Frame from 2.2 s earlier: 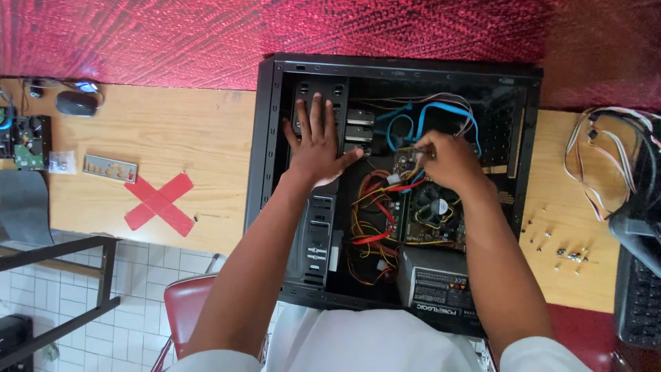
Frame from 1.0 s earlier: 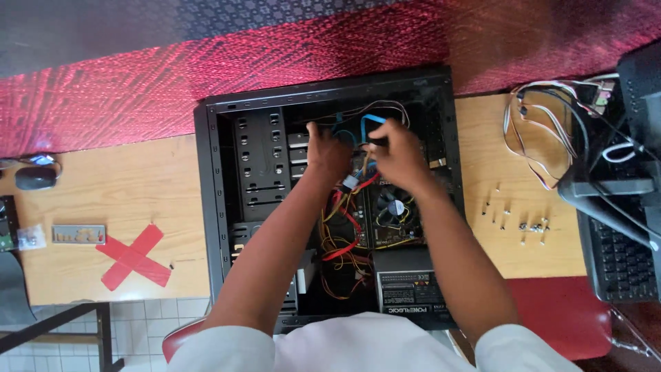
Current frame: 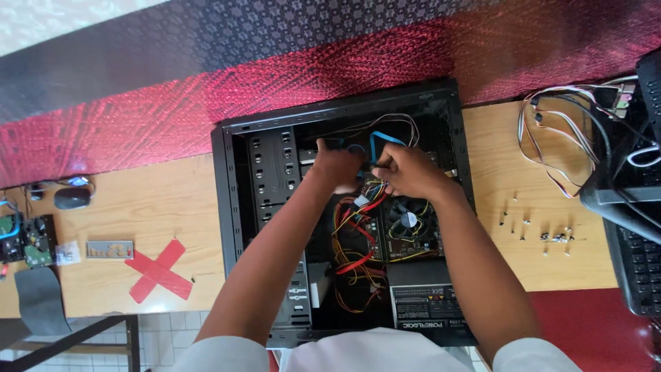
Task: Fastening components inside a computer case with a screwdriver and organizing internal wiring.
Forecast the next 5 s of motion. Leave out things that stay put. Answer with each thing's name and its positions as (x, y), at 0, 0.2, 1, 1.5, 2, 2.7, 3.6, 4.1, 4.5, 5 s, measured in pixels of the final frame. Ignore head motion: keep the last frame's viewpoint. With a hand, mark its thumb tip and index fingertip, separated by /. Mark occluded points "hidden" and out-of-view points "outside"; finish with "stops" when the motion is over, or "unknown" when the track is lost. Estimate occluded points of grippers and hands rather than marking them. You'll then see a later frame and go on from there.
multicolored power cable with black connectors: (370, 194) (368, 196) (348, 202) (346, 203) (345, 201) (343, 202) (351, 193) (348, 189) (344, 183) (344, 183)
left hand: (360, 180)/(357, 169) (353, 186)/(349, 171) (319, 150)/(329, 129) (328, 189)/(286, 154) (325, 187)/(288, 154) stops
right hand: (377, 175)/(377, 166) (375, 181)/(379, 176) (344, 181)/(342, 174) (342, 175)/(340, 175) (341, 177)/(336, 176) (334, 181)/(335, 178) (359, 156)/(354, 154) (357, 176)/(350, 162) (344, 171)/(336, 155) (345, 169)/(338, 157)

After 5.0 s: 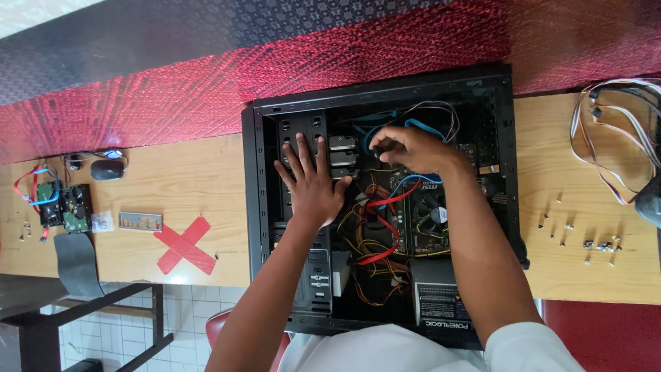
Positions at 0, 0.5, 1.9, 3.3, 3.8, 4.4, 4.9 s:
multicolored power cable with black connectors: (378, 174) (376, 174) (370, 185) (379, 185) (380, 185) (376, 184) (375, 195)
right hand: (380, 159)/(373, 145) (379, 151)/(371, 137) (364, 157)/(360, 152) (371, 158)/(371, 155) (377, 157)/(372, 153) (375, 155)/(371, 144) (389, 198)/(373, 166)

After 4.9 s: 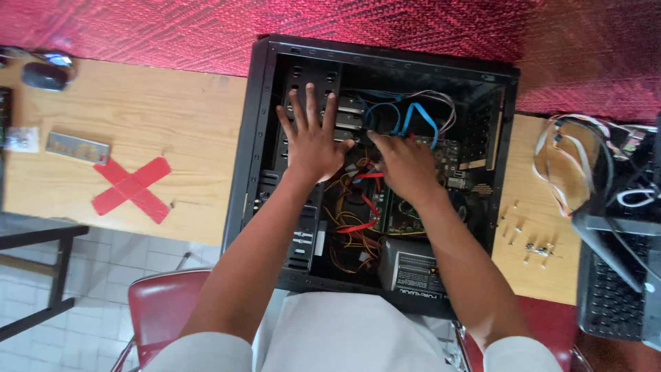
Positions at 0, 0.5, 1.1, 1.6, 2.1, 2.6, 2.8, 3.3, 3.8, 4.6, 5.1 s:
blue SATA data cable: (367, 174) (385, 168) (377, 135) (362, 146) (366, 138) (369, 131) (365, 140) hidden hidden hidden hidden
left hand: (356, 142)/(331, 95) (359, 140)/(334, 95) (360, 147)/(364, 118) (356, 147)/(361, 143) (410, 154)/(407, 137) (354, 96)/(339, 95) (363, 130)/(340, 83) (361, 127)/(340, 81) (363, 126)/(341, 78) (363, 129)/(340, 81) (357, 127)/(338, 84)
right hand: (379, 169)/(371, 134) (402, 163)/(403, 153) (399, 141)/(392, 136) (354, 151)/(360, 142) (386, 138)/(382, 141) (370, 139)/(366, 132) (369, 143)/(366, 138) (366, 146)/(366, 137) (369, 148)/(365, 138) (361, 151)/(367, 149) (360, 158)/(362, 148)

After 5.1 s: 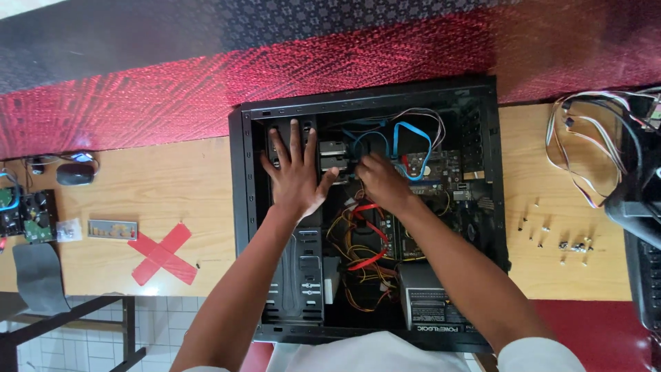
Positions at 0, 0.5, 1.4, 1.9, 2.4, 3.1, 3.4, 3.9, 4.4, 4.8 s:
looped blue SATA data cable: (369, 137) (369, 137) (359, 135) (356, 124) (364, 124) (359, 129) (357, 132) stops
right hand: (359, 187)/(358, 177) (359, 183)/(360, 178) (383, 132)/(385, 142) (369, 134)/(370, 125) (379, 144)/(379, 133) (354, 155)/(354, 148) (354, 155)/(349, 149) (355, 158)/(352, 147) (353, 156)/(350, 153) (353, 159)/(349, 154)

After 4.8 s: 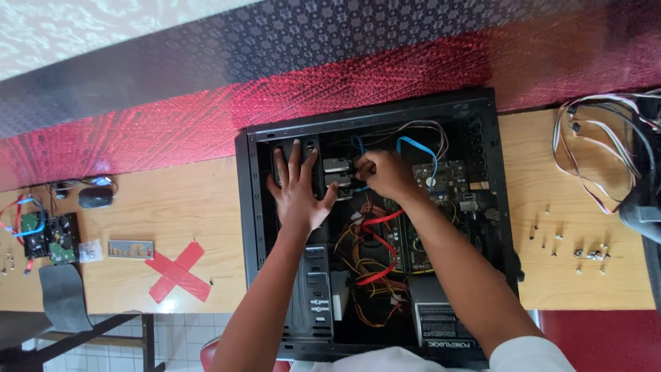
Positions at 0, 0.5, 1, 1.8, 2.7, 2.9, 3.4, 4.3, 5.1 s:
looped blue SATA data cable: (359, 147) (360, 148) (361, 146) (358, 152) (373, 156) stops
right hand: (360, 174)/(356, 169) (359, 173)/(355, 167) (357, 174)/(357, 169) (362, 175)/(357, 166) (364, 188)/(359, 180) (363, 191)/(358, 176) (363, 190)/(363, 175) (370, 198)/(373, 178) (366, 200)/(369, 182)

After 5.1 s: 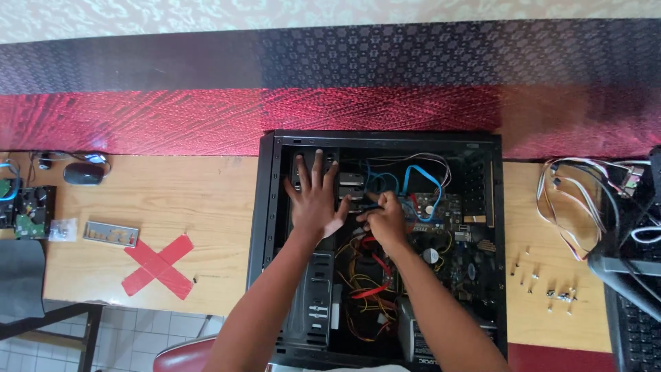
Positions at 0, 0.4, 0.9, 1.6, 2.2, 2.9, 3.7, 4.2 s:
left hand: (348, 200)/(334, 165) (342, 192)/(335, 164) (342, 193)/(334, 164) (342, 192)/(334, 166) (342, 193)/(334, 166) (336, 191)/(311, 160) (328, 181)/(293, 158) (329, 181)/(296, 156)
right hand: (372, 217)/(378, 201) (372, 214)/(375, 205) (370, 213)/(371, 207) (369, 214)/(367, 207) (369, 214)/(366, 209) (371, 212)/(367, 204) (377, 208)/(384, 190) (374, 210)/(376, 192)

